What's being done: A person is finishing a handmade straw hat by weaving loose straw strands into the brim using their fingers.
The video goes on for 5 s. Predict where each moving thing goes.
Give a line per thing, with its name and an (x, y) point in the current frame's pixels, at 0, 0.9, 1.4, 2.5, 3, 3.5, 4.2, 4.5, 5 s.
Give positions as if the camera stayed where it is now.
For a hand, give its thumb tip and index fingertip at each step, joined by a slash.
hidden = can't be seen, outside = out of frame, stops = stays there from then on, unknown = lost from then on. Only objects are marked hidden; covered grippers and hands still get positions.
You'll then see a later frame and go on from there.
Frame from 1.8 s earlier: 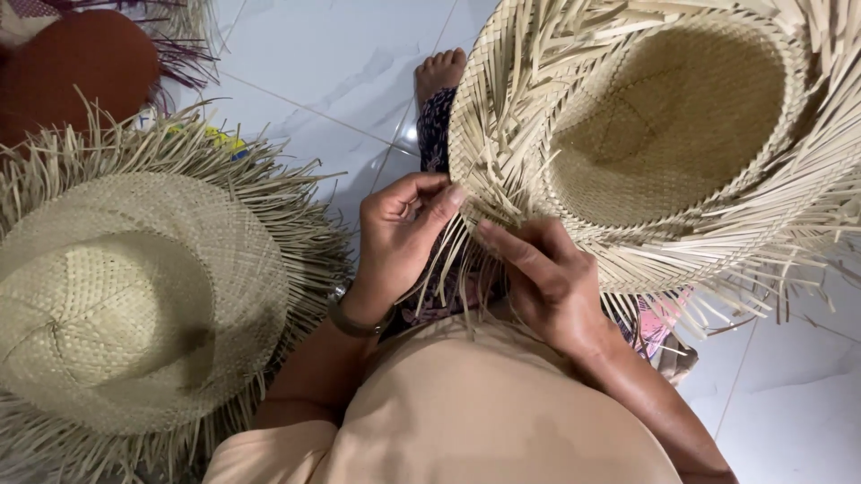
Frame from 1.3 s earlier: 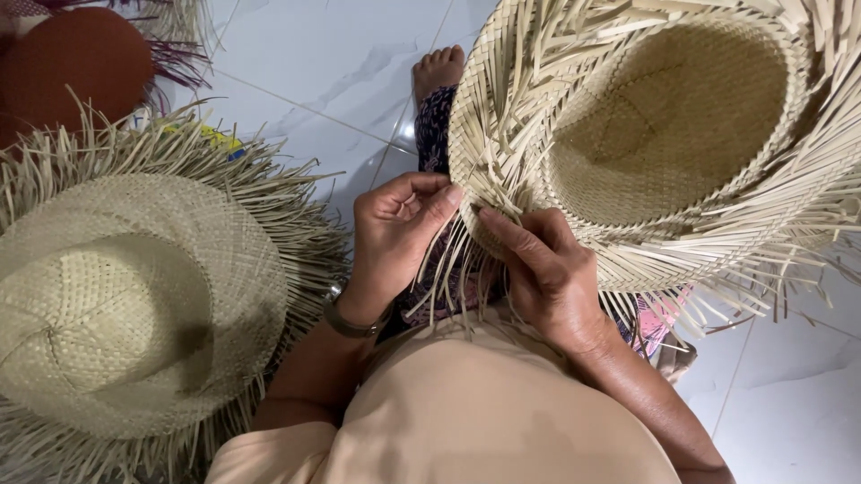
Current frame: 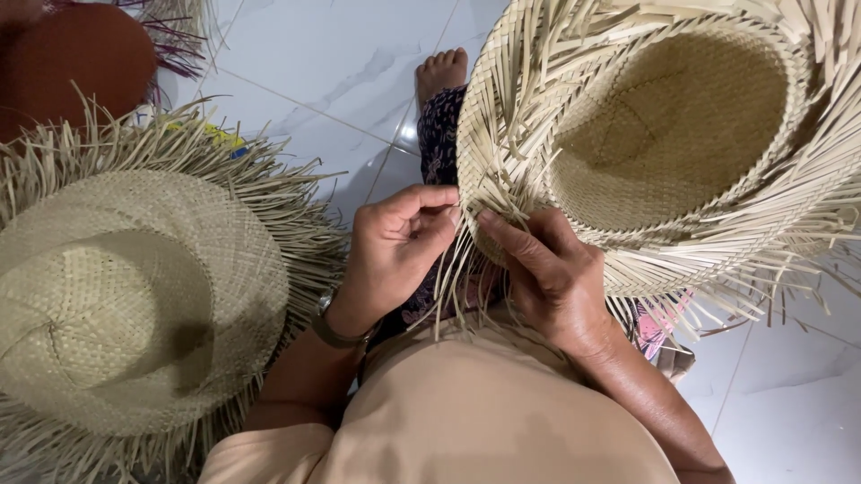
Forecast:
unfinished woven straw hat: (662, 136) (660, 140) (685, 151) (629, 130) (640, 126) (634, 128) (630, 119) (634, 110) (623, 112)
left hand: (454, 221)/(461, 198) (449, 208)/(452, 180) (429, 193)/(438, 178) (413, 204)/(414, 193) (423, 209)/(426, 199) (418, 208)/(426, 197) (436, 195)/(428, 191) (412, 186)/(411, 178) (435, 196)/(441, 212)
right hand: (515, 240)/(481, 214) (489, 218)/(470, 203) (501, 211)/(492, 200) (466, 223)/(455, 213) (468, 220)/(455, 209) (471, 219)/(459, 209) (475, 221)/(452, 200) (479, 222)/(453, 200) (476, 228)/(446, 199)

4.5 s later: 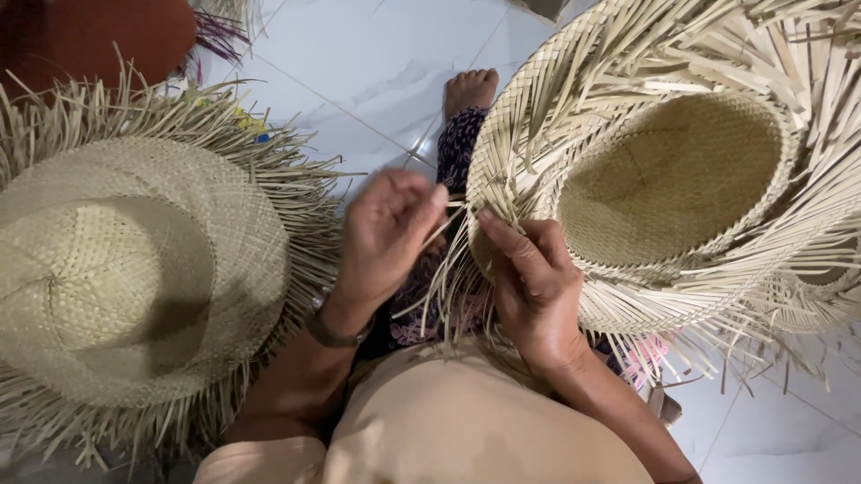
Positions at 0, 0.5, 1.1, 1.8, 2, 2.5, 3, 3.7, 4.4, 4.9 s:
left hand: (446, 199)/(444, 192) (467, 214)/(469, 230) (467, 207)/(473, 215) (469, 206)/(467, 213) (462, 211)/(462, 206) (461, 215)/(467, 202) (471, 219)/(474, 202) (466, 232)/(483, 212) (461, 234)/(478, 211) (459, 239)/(472, 215)
right hand: (500, 246)/(482, 221) (495, 252)/(474, 219) (524, 273)/(489, 230) (525, 269)/(492, 230) (546, 300)/(531, 273) (519, 262)/(492, 235) (518, 261)/(495, 234) (516, 265)/(493, 238) (513, 260)/(493, 237) (501, 261)/(486, 238)

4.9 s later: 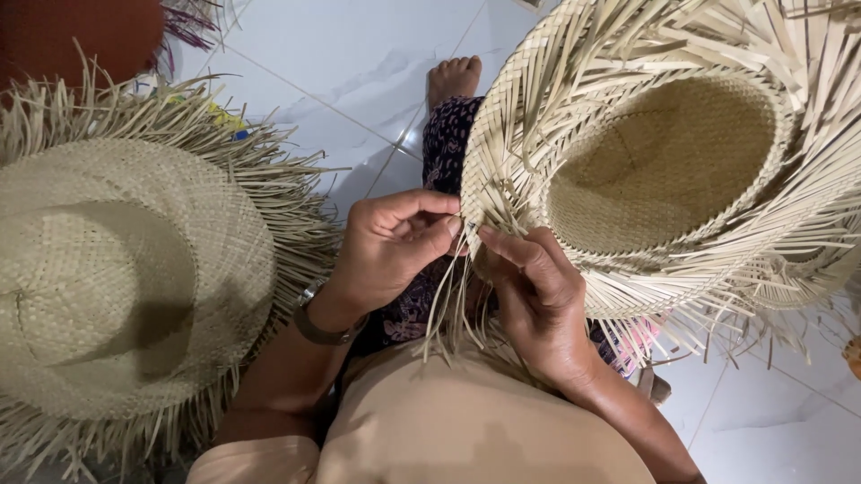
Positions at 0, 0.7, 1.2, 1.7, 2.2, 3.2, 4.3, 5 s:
unfinished woven straw hat: (659, 161) (668, 161) (679, 168) (671, 165) stops
left hand: (447, 233)/(460, 208) (437, 294)/(439, 250) (437, 207)/(460, 203) (442, 255)/(452, 257) (448, 207)/(451, 195) (473, 210)/(454, 174) (457, 207)/(461, 224) (457, 201)/(463, 210)
right hand: (490, 255)/(474, 231) (487, 238)/(484, 224) (490, 235)/(479, 224) (488, 232)/(479, 221) (492, 232)/(482, 225) (486, 241)/(479, 223) (512, 266)/(470, 222) (529, 284)/(496, 244)

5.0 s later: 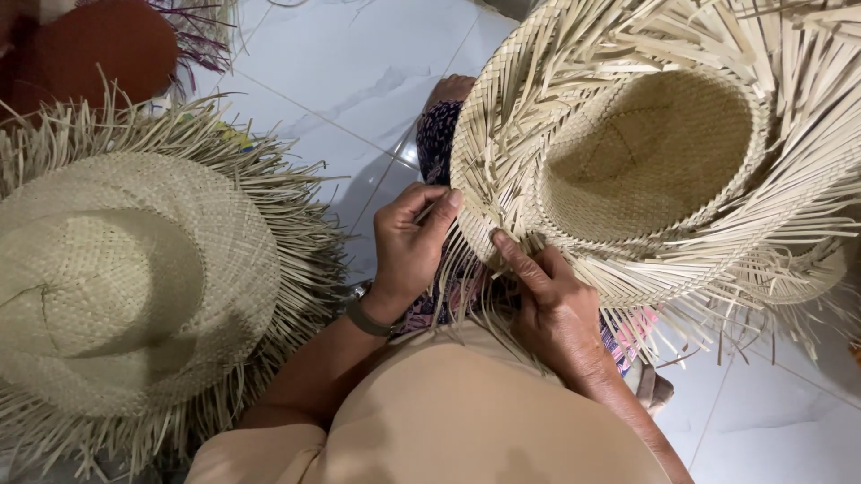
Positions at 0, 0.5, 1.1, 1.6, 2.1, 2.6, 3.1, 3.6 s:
left hand: (460, 192)/(465, 202) (466, 196)/(463, 214) (449, 223)/(466, 204) (469, 212)/(470, 201) (470, 213)/(470, 208) (462, 224)/(475, 214) stops
right hand: (528, 275)/(495, 237) (532, 270)/(501, 235) (507, 258)/(487, 233) (510, 259)/(489, 230) (503, 261)/(490, 232) (514, 260)/(489, 233) (502, 262)/(487, 232) (514, 262)/(483, 234)

